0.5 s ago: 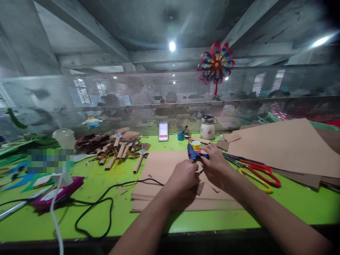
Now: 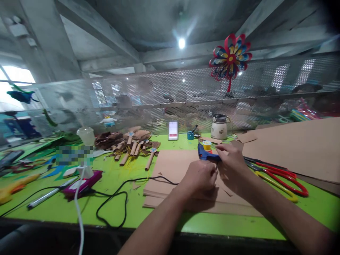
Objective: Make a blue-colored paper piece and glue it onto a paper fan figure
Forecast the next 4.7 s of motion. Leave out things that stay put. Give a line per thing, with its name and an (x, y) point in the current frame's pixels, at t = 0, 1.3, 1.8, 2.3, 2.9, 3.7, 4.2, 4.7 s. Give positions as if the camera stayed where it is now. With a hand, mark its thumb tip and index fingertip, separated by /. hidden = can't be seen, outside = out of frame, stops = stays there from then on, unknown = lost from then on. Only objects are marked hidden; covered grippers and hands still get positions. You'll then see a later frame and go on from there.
left hand: (214, 173)/(211, 176) (222, 176)/(212, 182) (224, 174)/(212, 183) (219, 173)/(212, 180) (208, 169)/(212, 171) (206, 160)/(209, 162) unknown
right hand: (217, 150)/(212, 148) (221, 155)/(221, 159) (228, 150)/(225, 156) (222, 164)/(220, 165) (296, 153)/(295, 160) (257, 135)/(256, 131) (235, 128)/(234, 125) (256, 124)/(256, 122)

